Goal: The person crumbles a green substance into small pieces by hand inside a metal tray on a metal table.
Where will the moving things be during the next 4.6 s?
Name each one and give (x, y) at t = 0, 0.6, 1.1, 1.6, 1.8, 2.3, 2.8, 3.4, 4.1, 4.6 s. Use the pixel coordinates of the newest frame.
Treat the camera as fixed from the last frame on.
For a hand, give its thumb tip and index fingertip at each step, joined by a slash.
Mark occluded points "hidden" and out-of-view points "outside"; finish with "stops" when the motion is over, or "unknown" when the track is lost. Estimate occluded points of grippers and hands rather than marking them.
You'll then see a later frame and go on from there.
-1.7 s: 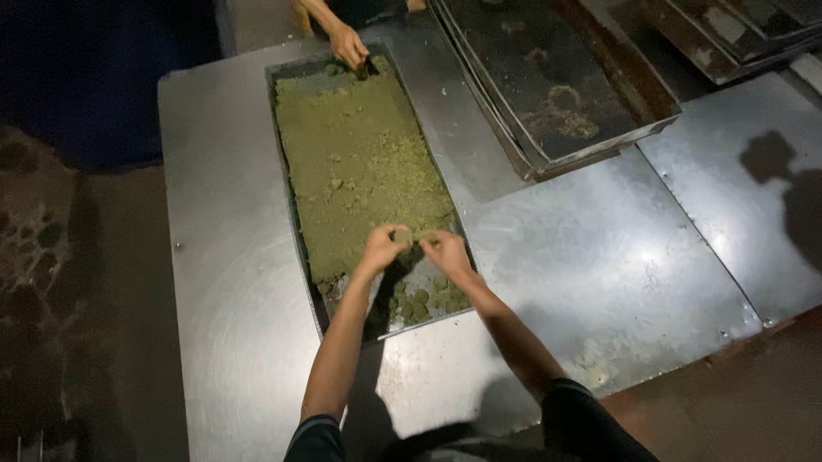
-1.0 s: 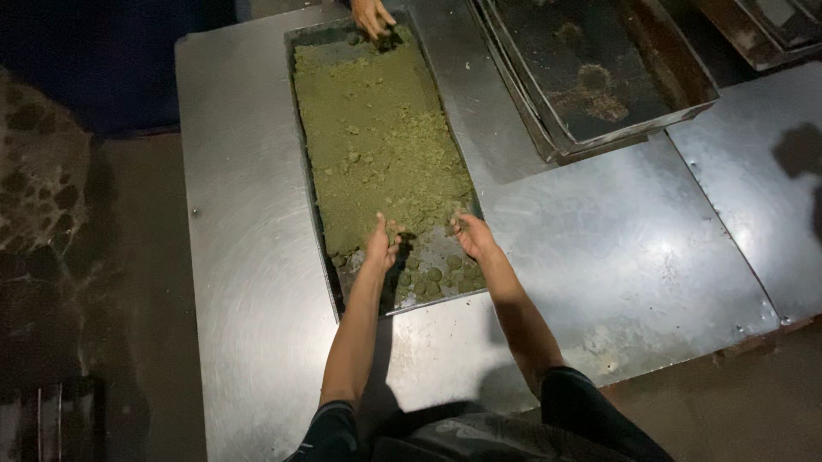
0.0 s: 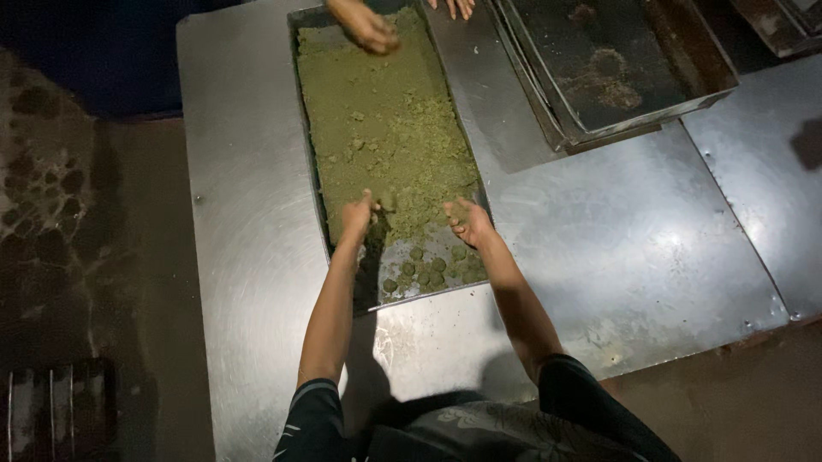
green paste ball: (370, 210) (373, 226) (385, 224) (392, 221) (379, 235) (374, 245) (375, 240) stops
green paste ball: (459, 216) (461, 225) (453, 221) (447, 229) (453, 227) (462, 232) (458, 215) (446, 214) (454, 212) (466, 208)
left hand: (371, 190)/(375, 210) (358, 196)/(364, 214) (368, 206)/(382, 207) (383, 205)/(388, 200) (366, 207)/(383, 214) (369, 214)/(366, 232) (351, 213)/(367, 227) (360, 213)/(371, 224) (370, 214)/(369, 230) (356, 204)/(370, 222)
right hand: (460, 194)/(444, 204) (457, 198)/(448, 213) (459, 195)/(451, 211) (443, 210)/(438, 216) (442, 208)/(444, 214) (461, 204)/(455, 220) (453, 202)/(448, 195) (439, 205)/(440, 197) (449, 194)/(445, 192) (469, 176)/(464, 202)

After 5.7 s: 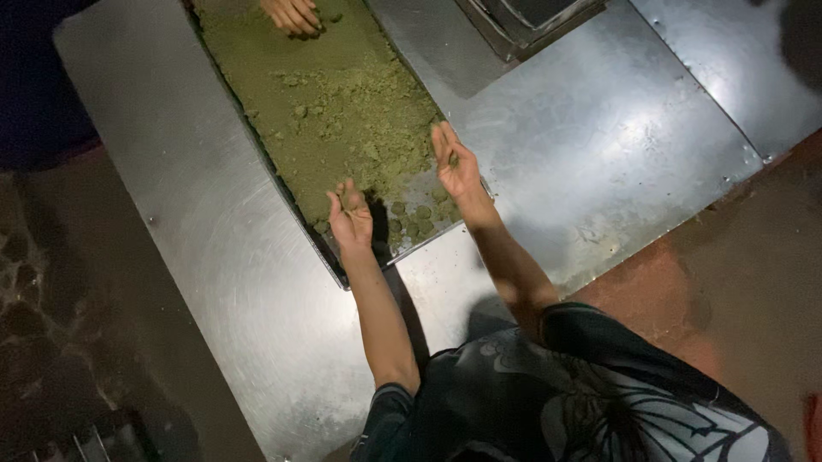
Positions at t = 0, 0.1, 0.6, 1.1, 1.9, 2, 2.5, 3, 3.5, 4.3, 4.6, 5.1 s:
green paste ball: (348, 201) (348, 200) (359, 195) (349, 208) (338, 204) (338, 212) (336, 210) (335, 237) (340, 241) (346, 260) (374, 244) hidden
green paste ball: (452, 158) (450, 154) (445, 148) (426, 161) (445, 168) (444, 166) (437, 177) (448, 192) (442, 182) (463, 184) (434, 202) hidden
left hand: (325, 196)/(340, 194) (325, 195)/(340, 198) (338, 190)/(346, 183) (327, 196)/(343, 202) (314, 198)/(330, 200) (314, 199)/(330, 199) (314, 212)/(324, 221) (303, 218)/(319, 231) (306, 230)/(320, 237) (323, 242)/(339, 257) (384, 232)/(378, 234) (393, 176)/(383, 158)
right hand: (465, 129)/(453, 146) (470, 128)/(457, 146) (452, 135)/(437, 140) (444, 138)/(427, 148) (443, 146)/(436, 149) (444, 148)/(441, 144) (446, 163)/(435, 164) (460, 154)/(450, 178) (450, 162)/(441, 166) (459, 157)/(459, 182) (431, 195)/(435, 199) (422, 173)/(425, 152)

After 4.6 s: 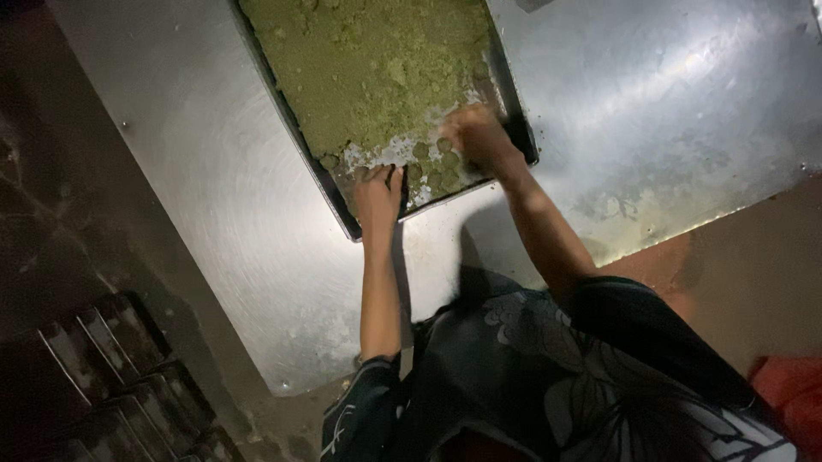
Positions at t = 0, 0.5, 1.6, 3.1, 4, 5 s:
green paste ball: hidden hidden (374, 140) (392, 164) (382, 163) (347, 173)
green paste ball: hidden hidden (460, 106) (446, 127) (450, 92) (473, 99)
left hand: (393, 165)/(386, 165) (409, 94)/(399, 68) (356, 116)/(368, 136) (367, 131)/(382, 148) (371, 143)/(380, 143) (315, 164)/(330, 159)
right hand: (452, 124)/(455, 128) (444, 93)/(451, 67) (456, 113)/(459, 114) (448, 86)/(441, 111) (438, 83)/(439, 86) (477, 67)/(460, 75)

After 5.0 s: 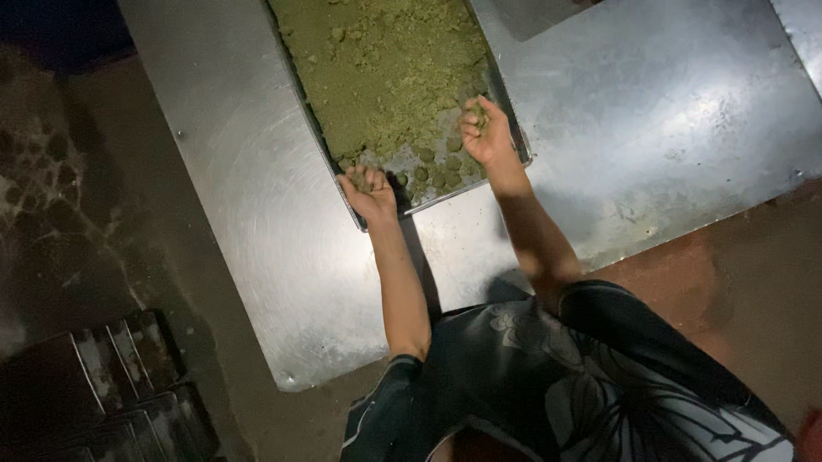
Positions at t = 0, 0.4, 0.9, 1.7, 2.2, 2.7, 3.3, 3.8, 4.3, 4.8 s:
green paste ball: (365, 184) (355, 197) (349, 190) (350, 196) (351, 198) (366, 192) (357, 182) (349, 197) (360, 185) hidden
green paste ball: (479, 118) (492, 128) (482, 120) (494, 139) (498, 138) (494, 136) (506, 132) (491, 132) (494, 119) hidden
left hand: (337, 175)/(350, 170) (323, 175)/(339, 186) (318, 183)/(340, 188) (318, 182)/(336, 187) (323, 175)/(337, 195) (341, 176)/(352, 171) (342, 180)/(348, 165) (324, 185)/(340, 192) (362, 161)/(369, 172) (369, 178)/(363, 160)
right hand: (482, 90)/(467, 98) (517, 84)/(502, 115) (499, 98)/(486, 108) (508, 95)/(497, 118) (519, 95)/(504, 123) (505, 109)/(500, 110) (506, 113)/(498, 117) (498, 120)/(494, 119) (482, 97)/(489, 125) (404, 171)/(385, 145)

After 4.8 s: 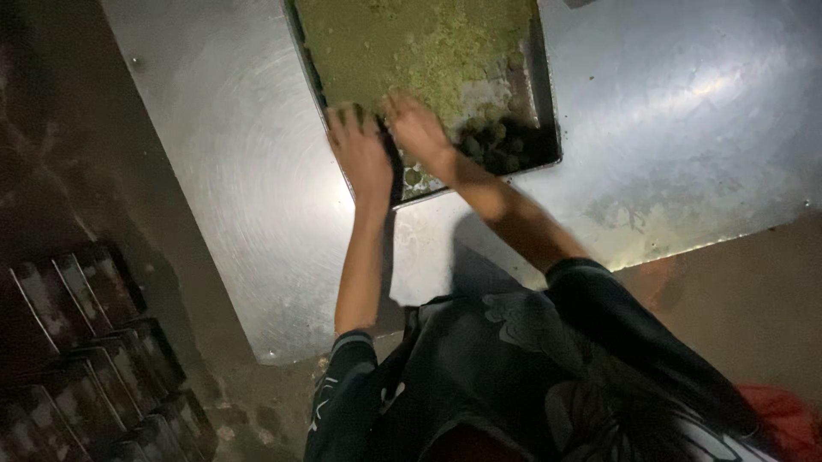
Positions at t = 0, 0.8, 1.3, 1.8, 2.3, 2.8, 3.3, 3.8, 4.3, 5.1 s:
green paste ball: hidden hidden hidden hidden (383, 151) (385, 165) (386, 168) (360, 150) (366, 158) (367, 129)
green paste ball: hidden hidden hidden hidden hidden hidden (456, 92) (471, 82) (492, 84) (458, 95)
left hand: (371, 140)/(367, 118) (352, 137)/(335, 124) (359, 151)/(346, 133) (353, 145)/(340, 128) (361, 121)/(369, 150) (365, 130)/(373, 162) (369, 130)/(376, 160) (335, 134)/(356, 135) (343, 127)/(353, 145) (340, 114)/(355, 122)
right hand: (409, 135)/(391, 101) (395, 126)/(394, 118) (399, 131)/(392, 116) (415, 113)/(412, 105) (444, 96)/(454, 69) (467, 88)/(467, 66) (450, 92)/(450, 79) (475, 69)/(458, 64) (494, 41)/(492, 72) (487, 65)/(479, 88)

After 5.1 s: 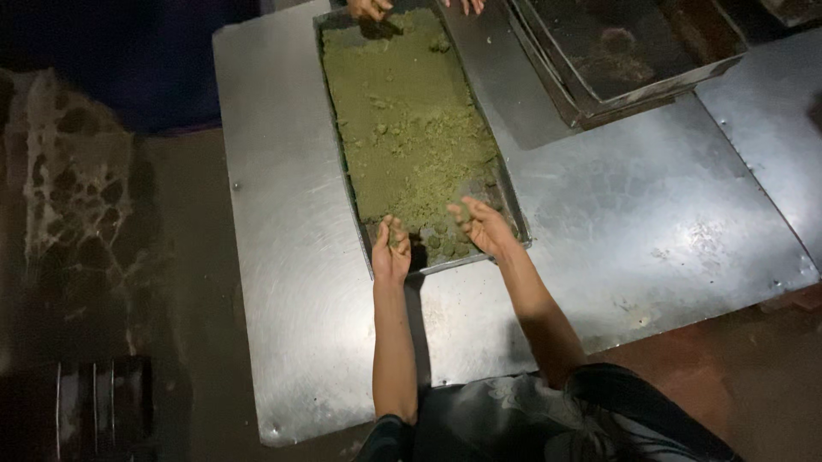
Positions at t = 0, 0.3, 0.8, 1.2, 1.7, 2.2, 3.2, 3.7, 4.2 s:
green paste ball: (394, 237) (388, 254) (383, 260) (381, 251) (397, 222) (394, 254) (381, 265) hidden hidden
green paste ball: (465, 216) (498, 224) (501, 230) (485, 227) (474, 219) (494, 241) (498, 244) hidden hidden
left hand: (375, 227)/(385, 232) (364, 231)/(377, 252) (353, 244)/(374, 255) (345, 239)/(368, 242) (381, 227)/(385, 222) (372, 238)/(383, 253) (357, 250)/(371, 264) (412, 238)/(403, 236) (432, 253)/(428, 251)
right hand: (486, 196)/(481, 211) (507, 189)/(502, 212) (515, 189)/(503, 215) (488, 203)/(478, 208) (486, 212)/(476, 213) (507, 211)/(501, 235) (510, 212)/(500, 231) (464, 221)/(470, 208) (445, 245)/(451, 243)

